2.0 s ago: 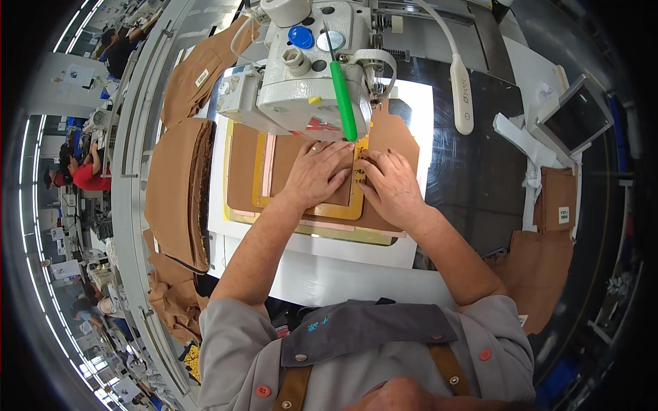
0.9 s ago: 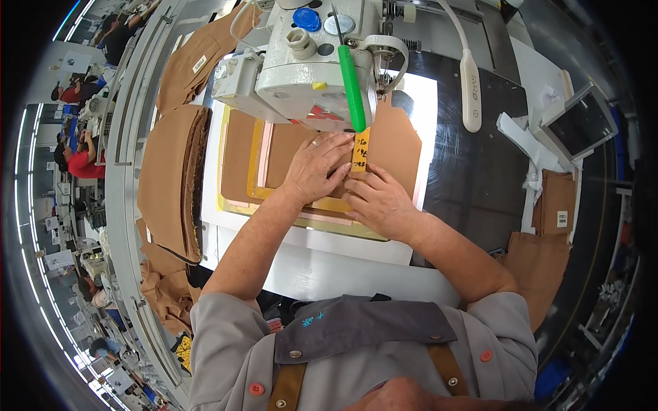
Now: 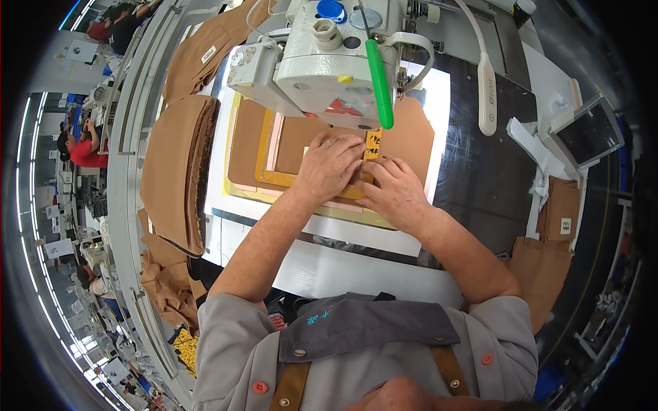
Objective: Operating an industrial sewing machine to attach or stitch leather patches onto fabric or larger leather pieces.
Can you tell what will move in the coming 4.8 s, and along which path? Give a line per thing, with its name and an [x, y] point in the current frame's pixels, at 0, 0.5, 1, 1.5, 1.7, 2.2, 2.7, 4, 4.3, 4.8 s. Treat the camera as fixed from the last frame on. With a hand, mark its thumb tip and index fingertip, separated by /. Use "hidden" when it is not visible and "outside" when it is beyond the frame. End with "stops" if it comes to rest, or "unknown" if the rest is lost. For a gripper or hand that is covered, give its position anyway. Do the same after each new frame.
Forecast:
brown fabric panel with labeled pocket: [327, 144] [330, 132] [339, 125] [415, 99] [416, 95] [406, 104] [379, 101] [416, 105] [403, 127] [378, 203]
left hand: [354, 165]/[362, 144] [351, 162]/[361, 141] [351, 166]/[356, 144] [353, 151]/[352, 128] [343, 168]/[336, 136] [314, 226]/[291, 194] [313, 217]/[290, 187] [333, 129]/[335, 118] [311, 160]/[308, 164] [278, 224]/[264, 198]
right hand: [360, 204]/[362, 186] [363, 184]/[364, 167] [373, 167]/[369, 148] [380, 147]/[375, 129] [382, 144]/[379, 126] [380, 149]/[379, 128] [413, 189]/[422, 163] [462, 155]/[470, 141] [477, 192]/[479, 183] [445, 258]/[471, 245]

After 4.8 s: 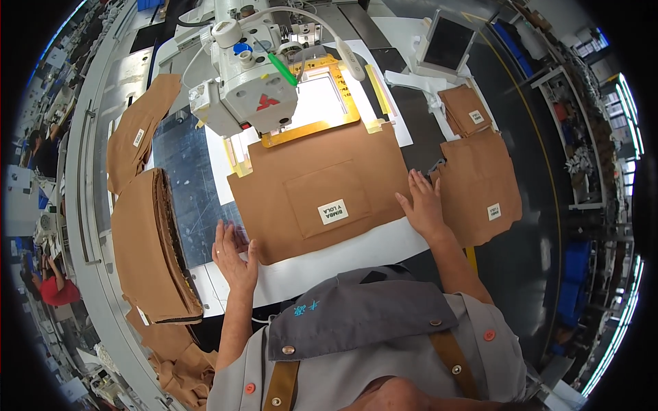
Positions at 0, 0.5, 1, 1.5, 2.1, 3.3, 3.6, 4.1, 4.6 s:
brown fabric panel with labeled pocket: [322, 187] [322, 187] [342, 184] [478, 190] [486, 189] [477, 172] stops
white paper strip: [411, 81] [411, 81] [411, 81] [411, 81] [411, 81] [392, 83] [390, 83] [397, 108] [318, 147]
left hand: [254, 243]/[232, 227] [259, 236]/[232, 221] [268, 225]/[265, 226] [428, 228]/[432, 197] [304, 238]/[296, 225] [289, 224]/[287, 216] [290, 223]/[288, 214] [313, 195]/[306, 185] [288, 155]/[287, 156]
right hand: [398, 196]/[411, 175] [395, 193]/[407, 174] [412, 169]/[409, 162] [530, 206]/[536, 197] [449, 184]/[456, 166] [394, 86]/[395, 83] [394, 83]/[394, 83] [376, 121]/[378, 119] [341, 177]/[335, 152]

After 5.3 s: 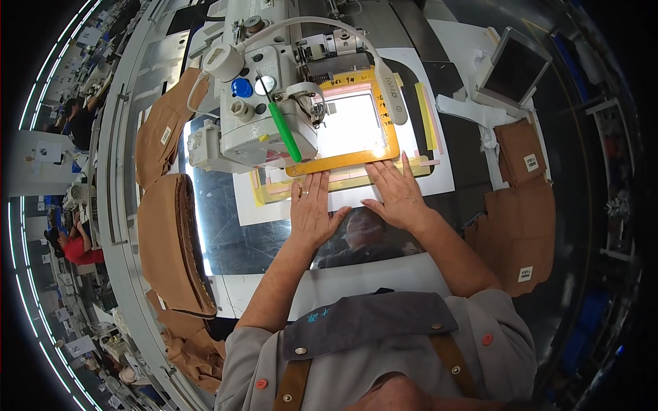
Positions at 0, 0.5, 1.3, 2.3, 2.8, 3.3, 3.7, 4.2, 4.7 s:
white paper strip: [347, 173] [347, 154] [340, 165] hidden hidden hidden hidden hidden hidden
plain brown fabric panel: [169, 247] [169, 247] [169, 247] [176, 243] [175, 244] [248, 244] [341, 236] [352, 255] [351, 231]
left hand: [348, 207]/[323, 172] [348, 197]/[322, 161] [339, 185]/[308, 159] [179, 208]/[177, 209] [173, 210]/[172, 211] [314, 258]/[316, 254] [367, 273]/[372, 249] [339, 215]/[341, 187] [294, 186]/[286, 188]
right hand: [363, 202]/[369, 165] [362, 193]/[371, 152] [377, 172]/[393, 142] [398, 159]/[419, 133] [404, 155]/[422, 133] [406, 216]/[393, 209] [417, 205]/[437, 178] [400, 225]/[402, 211] [403, 167]/[415, 171]

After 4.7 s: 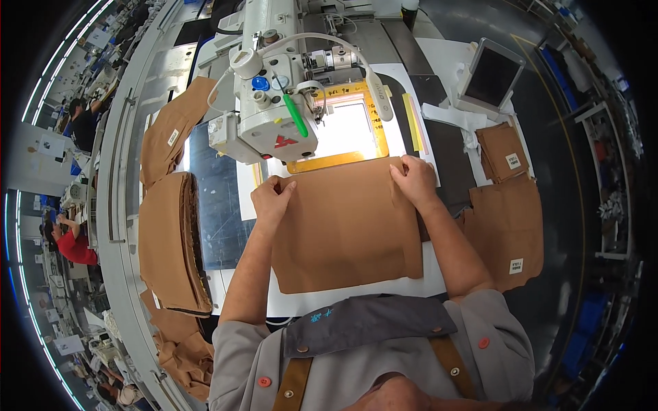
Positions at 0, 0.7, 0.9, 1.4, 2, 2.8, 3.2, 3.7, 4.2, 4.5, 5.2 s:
plain brown fabric panel: [345, 226] [343, 154] [345, 149] [343, 145] [342, 143] [341, 141] [345, 136] [339, 131] [339, 135] stops
left hand: [292, 186]/[284, 189] [271, 156]/[269, 151] [263, 155]/[261, 150] [279, 184]/[270, 174] [275, 182]/[273, 178] [273, 167]/[272, 164] [286, 190]/[276, 181] [287, 204]/[272, 184] [261, 189]/[265, 179] [263, 194]/[265, 186] [287, 203]/[274, 178]
right hand: [393, 167]/[403, 172] [385, 97]/[389, 97] [383, 94]/[388, 91] [406, 155]/[408, 132] [407, 150]/[412, 131] [403, 141]/[407, 119] [410, 168]/[411, 144] [410, 169]/[408, 147] [412, 167]/[411, 147] [411, 166]/[411, 148] [409, 179]/[406, 162]

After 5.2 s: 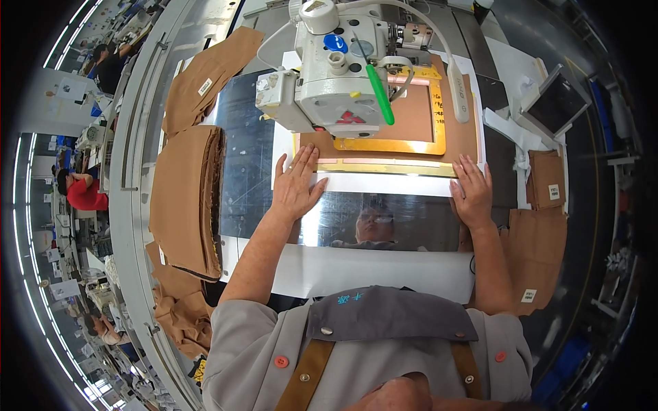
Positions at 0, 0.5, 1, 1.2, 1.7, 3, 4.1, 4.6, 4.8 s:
left hand: [323, 179]/[314, 149] [315, 180]/[309, 151] [313, 179]/[302, 150] [312, 178]/[300, 149] [316, 176]/[304, 147] [297, 175]/[295, 151] [291, 174]/[290, 150] stops
right hand: [454, 182]/[456, 164] [458, 183]/[463, 164] [459, 180]/[467, 163] [456, 180]/[461, 162] [456, 176]/[463, 154] [439, 173]/[453, 149] outside [534, 408]/outside [515, 406]/[468, 407]

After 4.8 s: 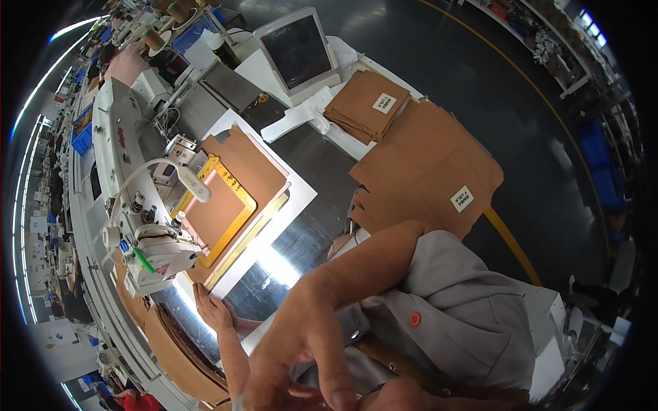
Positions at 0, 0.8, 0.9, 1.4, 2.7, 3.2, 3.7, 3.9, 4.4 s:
small brown patch with white label: [368, 105] [371, 102] [372, 102] [290, 222] [241, 222] [223, 209] [224, 211] stops
left hand: [211, 298]/[198, 285] [213, 295]/[200, 283] [214, 295]/[201, 283] [271, 258]/[269, 248] [246, 256]/[243, 252] [227, 253]/[230, 257] [230, 256]/[217, 246] stops
right hand: outside [376, 124]/[378, 120] [378, 121]/[379, 118] [297, 234]/[298, 227] [219, 213]/[219, 207] [197, 204]/[197, 198] [198, 207]/[197, 204] [199, 206]/[196, 203] [204, 210]/[196, 211]

